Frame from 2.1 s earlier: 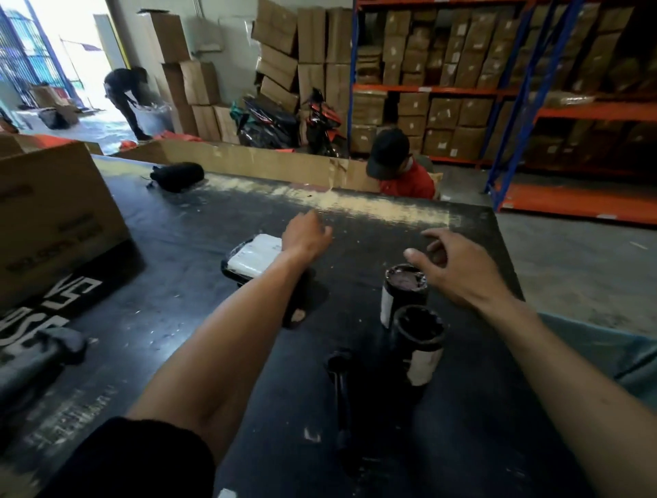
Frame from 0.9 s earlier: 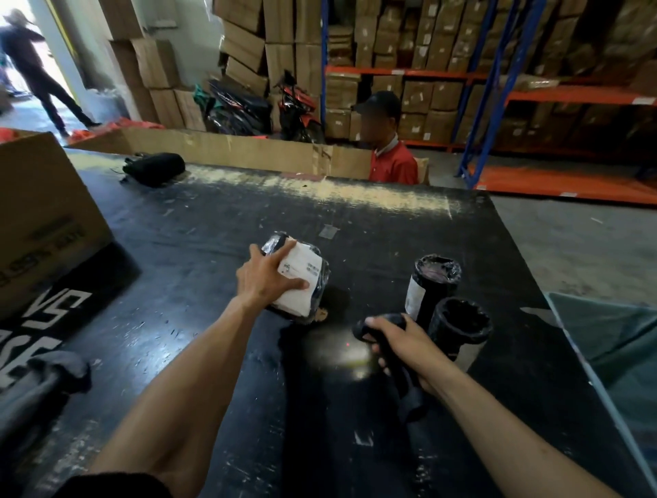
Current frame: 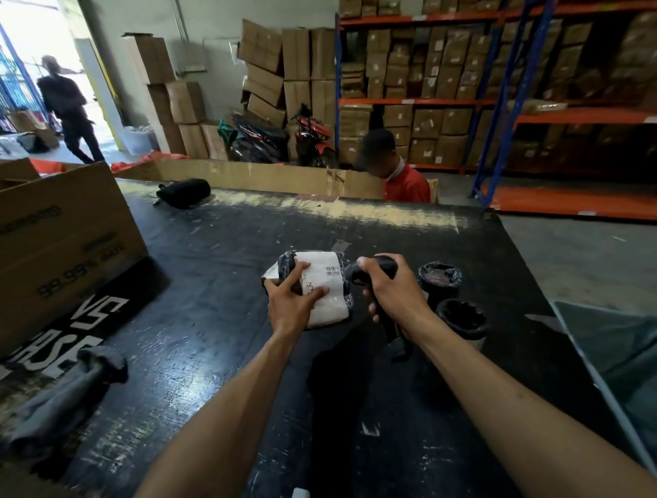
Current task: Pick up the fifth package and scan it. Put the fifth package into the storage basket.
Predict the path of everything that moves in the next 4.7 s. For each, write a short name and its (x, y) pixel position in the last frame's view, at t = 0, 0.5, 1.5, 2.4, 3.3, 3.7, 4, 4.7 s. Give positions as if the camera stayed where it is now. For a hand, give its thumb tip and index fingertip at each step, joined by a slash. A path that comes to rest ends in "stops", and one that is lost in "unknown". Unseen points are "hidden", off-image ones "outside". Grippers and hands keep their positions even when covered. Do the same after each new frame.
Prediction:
flat black-wrapped package with white label: (318, 287) (331, 292) (332, 299) (625, 277) (610, 397) (568, 384) (569, 384) (585, 385)
black handheld barcode scanner: (383, 304) (394, 299) (404, 396) hidden (403, 397) stops
left hand: (330, 288)/(312, 263) (342, 293)/(322, 267) (341, 294)/(318, 272) (568, 240)/(557, 231) (594, 364)/(576, 335) (590, 362)/(573, 337) (592, 361)/(573, 334) (592, 359)/(565, 333)
right hand: (360, 258)/(370, 258) (369, 255)/(380, 254) (375, 354)/(398, 348) (586, 283)/(612, 238) (599, 399)/(604, 380) (557, 389)/(569, 370) (550, 398)/(550, 375) (573, 392)/(572, 381)

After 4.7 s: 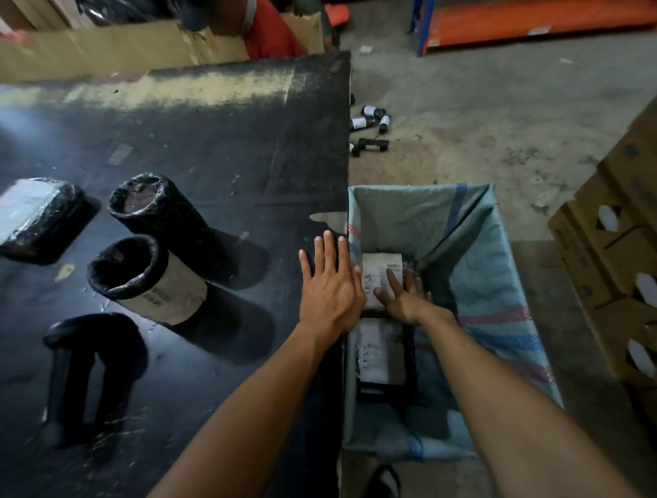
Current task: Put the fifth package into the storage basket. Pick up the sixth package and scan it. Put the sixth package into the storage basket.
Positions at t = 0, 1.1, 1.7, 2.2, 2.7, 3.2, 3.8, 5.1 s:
flat black-wrapped package with layered white labels: (37, 216) (37, 216) (46, 211) (47, 265) (64, 278) (39, 285) (1, 283) outside
black handheld barcode scanner: (72, 372) (72, 372) (72, 372) (76, 377) (66, 379) (6, 340) outside (75, 394)
left hand: (353, 266)/(338, 236) (30, 122)/(54, 125) (42, 237)/(22, 215) (47, 290)/(34, 293) (22, 290)/outside outside outside outside
right hand: (373, 289)/(388, 271) (11, 174)/(88, 128) (35, 330)/(96, 279) (46, 351)/(119, 295) (52, 360)/(89, 325) outside/(38, 294) outside (38, 343)/(101, 329)

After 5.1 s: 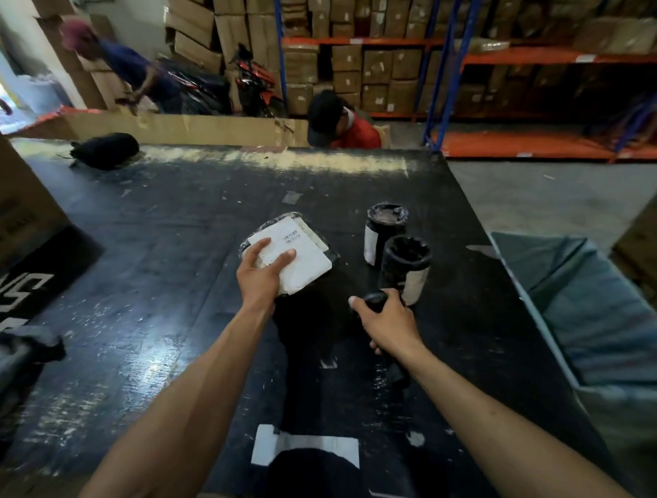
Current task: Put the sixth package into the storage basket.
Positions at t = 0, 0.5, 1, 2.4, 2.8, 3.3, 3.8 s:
flat black-wrapped package with layered white labels: (291, 253) (315, 233) (505, 184) (530, 344) (524, 354) (526, 355) (534, 359)
black handheld barcode scanner: (384, 334) (384, 348) stops
left hand: (295, 253)/(274, 242) (312, 229)/(295, 218) (459, 162)/(467, 164) (524, 288)/(509, 267) (522, 289)/(508, 267) (525, 288)/(511, 266) (536, 287)/(508, 268)
right hand: (352, 296)/(372, 298) (373, 291)/(401, 273) (504, 198)/(528, 168) (523, 349)/(525, 331) (516, 357)/(523, 335) (516, 357)/(525, 333) (533, 326)/(540, 317)

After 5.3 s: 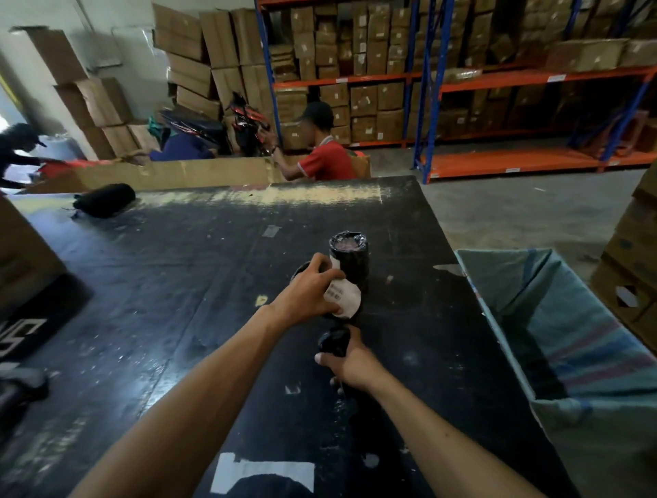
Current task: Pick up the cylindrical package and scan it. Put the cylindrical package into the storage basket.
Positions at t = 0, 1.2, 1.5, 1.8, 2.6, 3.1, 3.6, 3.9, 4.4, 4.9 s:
black-wrapped cylindrical package with hollow end: (331, 293) (279, 287) (284, 287) (288, 285) (374, 267) (525, 250) (536, 304) (516, 320) (504, 335) (504, 336)
black handheld barcode scanner: (339, 365) (341, 315) (346, 317) (357, 318) (376, 358) stops
left hand: (337, 309)/(340, 275) (295, 302)/(285, 273) (301, 302)/(292, 274) (302, 297)/(292, 268) (382, 268)/(360, 250) (469, 231)/(493, 251) (494, 276)/(467, 262) (482, 279)/(460, 261) (487, 276)/(462, 260) (486, 276)/(463, 260)
right hand: (319, 355)/(340, 327) (320, 273)/(326, 270) (325, 273)/(330, 272) (333, 287)/(347, 284) (396, 285)/(418, 274) (499, 259)/(545, 241) (530, 314)/(552, 300) (514, 329)/(527, 315) (505, 343)/(519, 332) (504, 342)/(517, 332)

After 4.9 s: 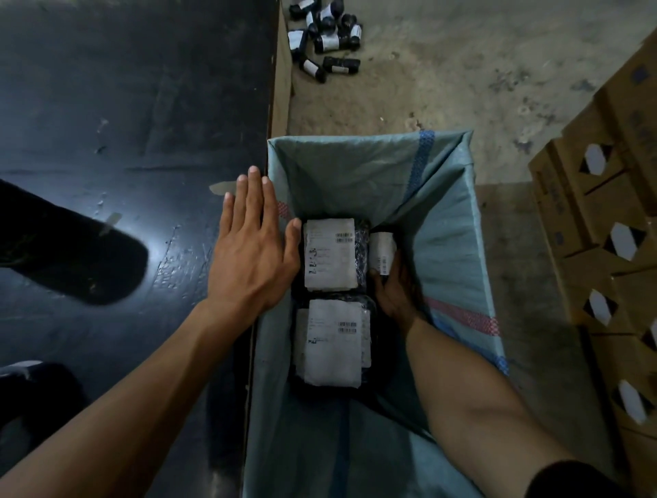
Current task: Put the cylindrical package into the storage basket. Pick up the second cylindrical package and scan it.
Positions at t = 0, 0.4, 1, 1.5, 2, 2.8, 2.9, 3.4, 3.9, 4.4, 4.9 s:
black-wrapped cylindrical package with brownish end: (36, 228) (36, 228) (36, 228) outside outside outside outside outside outside outside (47, 235)
black handheld barcode scanner: (18, 400) (18, 400) (15, 420) (13, 438) outside outside outside outside outside (73, 421) (59, 412)
left hand: (293, 218)/(262, 174) (292, 219)/(259, 175) (118, 206)/(127, 157) outside outside outside outside outside outside outside outside
right hand: (374, 269)/(401, 249) (384, 271)/(403, 250) (225, 294)/(260, 242) outside outside outside outside outside outside (16, 364)/(90, 324) (3, 300)/(118, 263)

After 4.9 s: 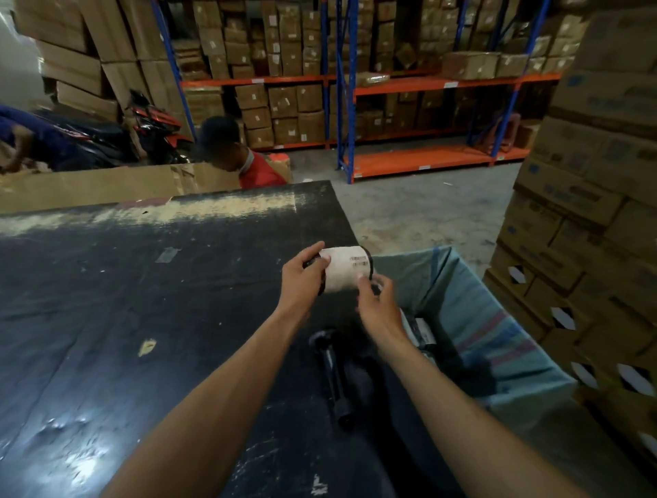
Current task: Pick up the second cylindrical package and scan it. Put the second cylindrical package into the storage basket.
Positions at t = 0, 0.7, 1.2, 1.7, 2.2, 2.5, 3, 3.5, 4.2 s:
black-wrapped cylindrical package with brownish end: (344, 269) (451, 300) (448, 347) (441, 361) (439, 363) (440, 358) (445, 366) stops
black handheld barcode scanner: (334, 375) (334, 375) (334, 375) (334, 375) (334, 375) (334, 375) (334, 375) (334, 375) (342, 356)
left hand: (327, 258)/(326, 244) (409, 286)/(392, 276) (391, 301)/(376, 282) (392, 299)/(377, 283) (392, 300)/(376, 283) (390, 301)/(376, 283) (394, 298)/(378, 292) (278, 333)/(262, 334) (284, 353)/(262, 336)
right hand: (360, 274)/(369, 276) (442, 306)/(461, 294) (445, 354)/(458, 339) (442, 371)/(453, 357) (440, 370)/(449, 356) (443, 365)/(444, 362) (437, 329)/(447, 326) (350, 316)/(364, 304) (327, 328)/(348, 309)

